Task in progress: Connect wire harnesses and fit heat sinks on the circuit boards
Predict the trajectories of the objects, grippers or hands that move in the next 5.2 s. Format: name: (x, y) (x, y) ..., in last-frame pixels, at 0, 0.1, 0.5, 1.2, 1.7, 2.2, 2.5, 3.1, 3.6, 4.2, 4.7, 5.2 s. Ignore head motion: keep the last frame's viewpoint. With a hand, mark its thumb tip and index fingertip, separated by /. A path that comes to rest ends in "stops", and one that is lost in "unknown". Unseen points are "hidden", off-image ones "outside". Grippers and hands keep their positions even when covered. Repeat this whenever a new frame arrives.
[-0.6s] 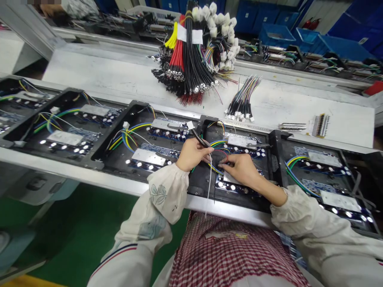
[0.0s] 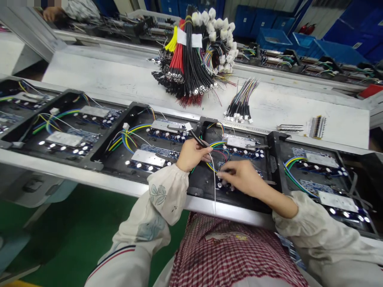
wire harness with white connector: (202, 143) (202, 142) (201, 143) (202, 143) (209, 151) (212, 152) (179, 132) stops
wire harness with white connector: hidden hidden hidden hidden hidden hidden hidden hidden (295, 69) (252, 119) (239, 120) (239, 119)
black tweezers: (227, 171) (230, 160) (228, 158) (229, 161) (246, 158) (241, 159) (259, 163) (287, 199) (282, 177) (275, 151) (262, 136) (261, 136)
black tray with circuit boards: (318, 182) (318, 182) (318, 182) (318, 182) (318, 182) (318, 182) (318, 182) (314, 179) (273, 174) (267, 174) stops
left hand: (215, 149)/(209, 147) (215, 150)/(209, 147) (213, 150)/(210, 148) (214, 150)/(209, 148) (206, 155)/(205, 159) (206, 160)/(204, 170) (204, 162)/(200, 164) (260, 105)/(260, 104) (306, 90)/(296, 87) (266, 125)/(255, 122) (252, 121)/(244, 119) (252, 120)/(244, 117)
right hand: (218, 172)/(218, 174) (222, 165)/(220, 165) (222, 158)/(221, 158) (221, 165)/(220, 163) (237, 164)/(237, 164) (233, 162)/(233, 161) (254, 172)/(256, 165) (276, 192)/(282, 206) (236, 192)/(235, 193) (265, 149)/(264, 153) (254, 137)/(255, 138) (254, 137)/(254, 138)

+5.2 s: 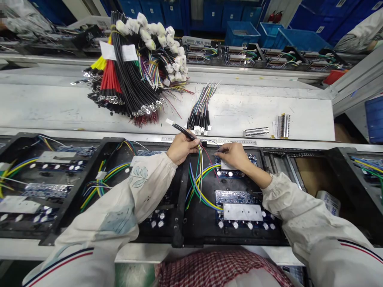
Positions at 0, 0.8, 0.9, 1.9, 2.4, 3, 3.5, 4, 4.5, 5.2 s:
wire harness with white connector: (193, 139) (197, 134) (197, 134) (198, 136) (198, 136) (199, 136) (198, 135) (201, 137) stops
black tweezers: (223, 151) (223, 153) (223, 153) (221, 154) (228, 178) (235, 149) (228, 160) (225, 151) (223, 160) (224, 153)
left hand: (204, 141)/(195, 138) (207, 137)/(200, 135) (206, 137)/(200, 135) (204, 139)/(200, 136) stops
right hand: (216, 153)/(217, 154) (215, 155)/(217, 154) (215, 155)/(217, 155) (215, 156)/(218, 157) (218, 176)/(221, 178) (228, 151)/(228, 152) (221, 161)/(223, 163) (218, 152)/(217, 153) (214, 162)/(216, 160) (215, 155)/(217, 156)

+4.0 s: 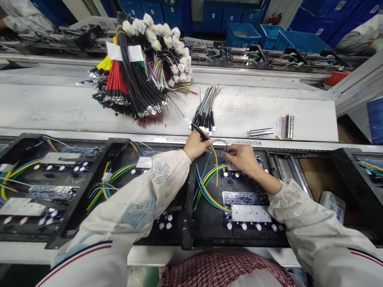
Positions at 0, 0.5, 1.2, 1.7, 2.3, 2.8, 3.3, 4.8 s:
wire harness with white connector: (206, 138) (207, 137) (206, 138) (206, 138) (211, 144) (213, 147) (209, 147) (209, 147)
black tweezers: (231, 151) (229, 160) (230, 154) (226, 166) (228, 153) (226, 154) (349, 213) (242, 220)
black tray with circuit boards: (371, 182) (371, 182) (371, 182) (371, 182) (371, 182) (371, 182) (365, 194) (340, 213)
left hand: (213, 141)/(209, 140) (213, 141)/(209, 138) (212, 141)/(209, 139) (212, 141)/(208, 139) (211, 150)/(211, 150) (213, 158)/(213, 162) (218, 117)/(218, 121) (223, 211)/(217, 201)
right hand: (224, 153)/(223, 153) (220, 162)/(222, 161) (221, 156)/(223, 156) (219, 169)/(221, 170) (220, 156)/(221, 155) (220, 159)/(219, 157) (336, 208)/(341, 209) (230, 226)/(231, 230)

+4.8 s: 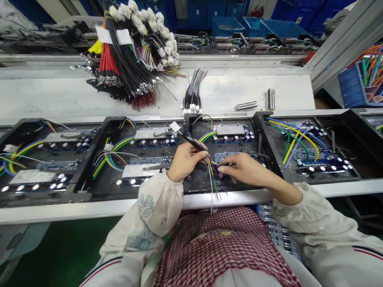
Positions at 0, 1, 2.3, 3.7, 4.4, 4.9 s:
black tweezers: (227, 164) (223, 151) (222, 153) (224, 154) stops
left hand: (210, 153)/(205, 150) (205, 147)/(198, 147) stops
right hand: (218, 169)/(220, 174) (215, 154)/(216, 153) (214, 154)/(215, 154) (216, 153)/(216, 154) (216, 154)/(216, 155) (215, 160)/(218, 159)

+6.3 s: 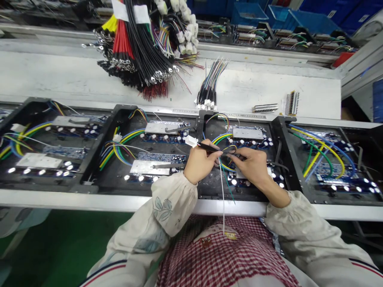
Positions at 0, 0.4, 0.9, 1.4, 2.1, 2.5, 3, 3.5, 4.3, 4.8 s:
wire harness with white connector: (212, 149) (212, 148) (213, 150) (212, 150) (219, 154) (219, 153) (218, 150) stops
black tweezers: (238, 156) (243, 173) (238, 160) (237, 160) (251, 154) (251, 154) (267, 158) (276, 169) (260, 133) (311, 184)
left hand: (221, 152)/(218, 151) (221, 150)/(217, 149) (221, 152)/(219, 152) (221, 152)/(218, 152) (215, 162)/(212, 163) (216, 162)/(209, 163) (245, 179)/(240, 179) (244, 178)/(242, 176) (241, 137)/(243, 140) (222, 92)/(218, 95)
right hand: (229, 154)/(228, 154) (230, 174)/(231, 175) (230, 157)/(231, 160) (230, 160)/(233, 162) (242, 154)/(242, 153) (242, 155)/(242, 153) (265, 160)/(267, 158) (270, 170)/(264, 167) (253, 135)/(256, 137) (299, 182)/(297, 187)

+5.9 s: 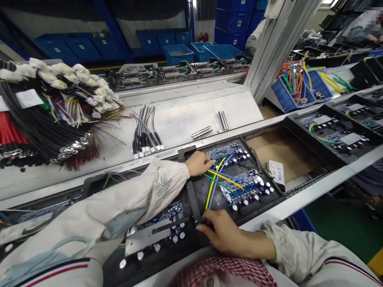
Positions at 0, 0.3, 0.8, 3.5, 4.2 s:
black tweezers: (208, 222) hidden hidden (222, 169) (222, 169)
black tray with circuit boards: (233, 182) (220, 187) (218, 200) stops
left hand: (215, 159)/(206, 168) (196, 177)/(191, 183) (188, 170)/(195, 166) unknown
right hand: (198, 227)/(202, 225) (185, 240)/(192, 231) (202, 166)/(203, 167) outside unknown

